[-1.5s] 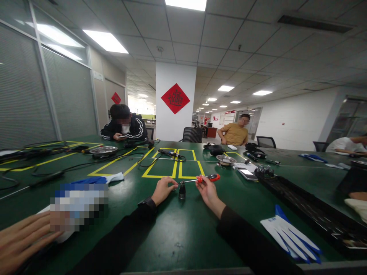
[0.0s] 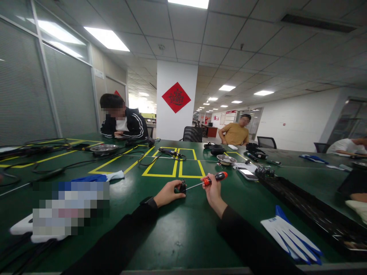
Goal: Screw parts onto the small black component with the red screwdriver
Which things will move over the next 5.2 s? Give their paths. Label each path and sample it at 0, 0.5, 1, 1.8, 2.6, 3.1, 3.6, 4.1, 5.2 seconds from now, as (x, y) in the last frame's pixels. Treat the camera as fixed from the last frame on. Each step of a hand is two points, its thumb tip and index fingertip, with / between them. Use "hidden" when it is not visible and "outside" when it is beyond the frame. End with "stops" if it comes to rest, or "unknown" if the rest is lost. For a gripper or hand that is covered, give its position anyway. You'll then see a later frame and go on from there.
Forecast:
red and black screwdriver: (210, 180) (211, 180) (210, 180) (210, 180) (210, 174) (201, 174) (207, 173) (205, 176) (203, 177)
right hand: (210, 174)/(208, 178) (210, 174)/(208, 177) (210, 174)/(207, 177) (209, 174)/(206, 177) (213, 167)/(210, 167) (202, 173)/(201, 171) (203, 177)/(202, 174) (201, 179)/(199, 174) (196, 183)/(195, 178)

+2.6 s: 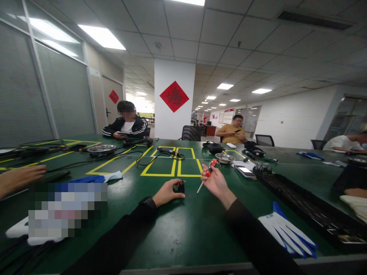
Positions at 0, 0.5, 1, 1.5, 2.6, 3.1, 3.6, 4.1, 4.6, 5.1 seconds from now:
red and black screwdriver: (208, 173) (199, 173) (205, 172) (203, 175) (201, 176) (201, 176) (200, 171) stops
right hand: (211, 166)/(208, 166) (200, 172)/(199, 170) (201, 176)/(200, 173) (199, 178)/(197, 173) (194, 182)/(193, 177) (195, 181)/(194, 177) (194, 177)/(195, 169) (197, 176)/(197, 170) (194, 178)/(197, 172) (193, 178)/(198, 172)

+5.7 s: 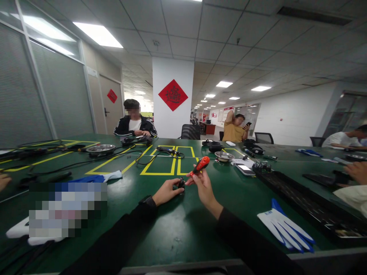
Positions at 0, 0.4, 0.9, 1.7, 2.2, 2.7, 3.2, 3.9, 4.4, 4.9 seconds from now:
right hand: (195, 175)/(195, 168) (194, 175)/(196, 169) (191, 180)/(192, 176) (191, 179)/(194, 174) (191, 180)/(191, 174) (190, 181)/(191, 176) (190, 180)/(193, 173) (192, 176)/(197, 171) stops

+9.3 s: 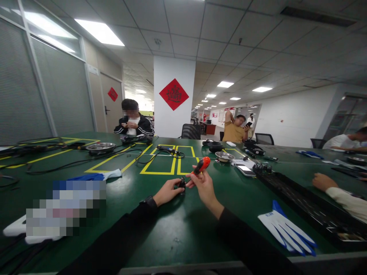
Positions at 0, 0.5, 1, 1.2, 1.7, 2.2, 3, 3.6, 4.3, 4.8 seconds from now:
red and black screwdriver: (200, 168) (199, 167) (198, 167) (199, 167) (198, 168) (198, 171) (202, 172) (205, 175) (202, 171) (219, 171)
left hand: (184, 189)/(186, 187) (185, 189)/(185, 188) (185, 189)/(185, 188) (185, 189)/(185, 188) (185, 189)/(186, 187) (184, 191)/(185, 187) (184, 189)/(186, 187) (184, 189)/(186, 187) (185, 189)/(186, 187) (185, 193)/(184, 175)
right hand: (194, 176)/(195, 169) (195, 175)/(194, 169) (198, 174)/(197, 167) (197, 174)/(195, 169) (193, 177)/(193, 172) (193, 179)/(192, 171) (194, 177)/(196, 174) (195, 176)/(197, 172) (194, 176)/(193, 173) (215, 170)/(211, 169)

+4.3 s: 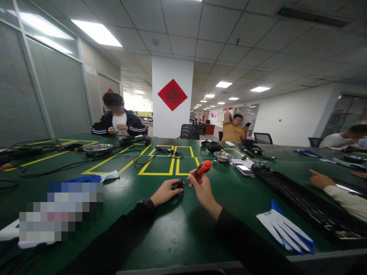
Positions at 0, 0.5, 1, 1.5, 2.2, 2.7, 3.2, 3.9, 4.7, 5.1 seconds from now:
red and black screwdriver: (200, 171) (216, 171) (215, 170) (208, 174) (206, 174) (205, 175) (204, 176) (206, 177) (202, 178) (201, 178)
small black component: (179, 185) (180, 186) (179, 186) (139, 164) hidden hidden hidden hidden hidden hidden
small black component: hidden hidden hidden hidden hidden hidden (187, 183) (188, 190) stops
left hand: (183, 190)/(183, 187) (183, 193)/(182, 175) (184, 193)/(180, 189) (143, 165)/(140, 168) (130, 165)/(129, 168) (135, 160)/(134, 160) (191, 188)/(192, 185) (172, 174)/(169, 168) (151, 173)/(148, 166) (148, 171)/(145, 167)
right hand: (192, 176)/(191, 173) (212, 170)/(209, 168) (212, 169)/(208, 170) (205, 172)/(201, 175) (202, 174)/(198, 178) (202, 174)/(199, 176) (199, 175)/(199, 173) (202, 175)/(204, 175) (199, 177)/(201, 176) (199, 176)/(200, 175)

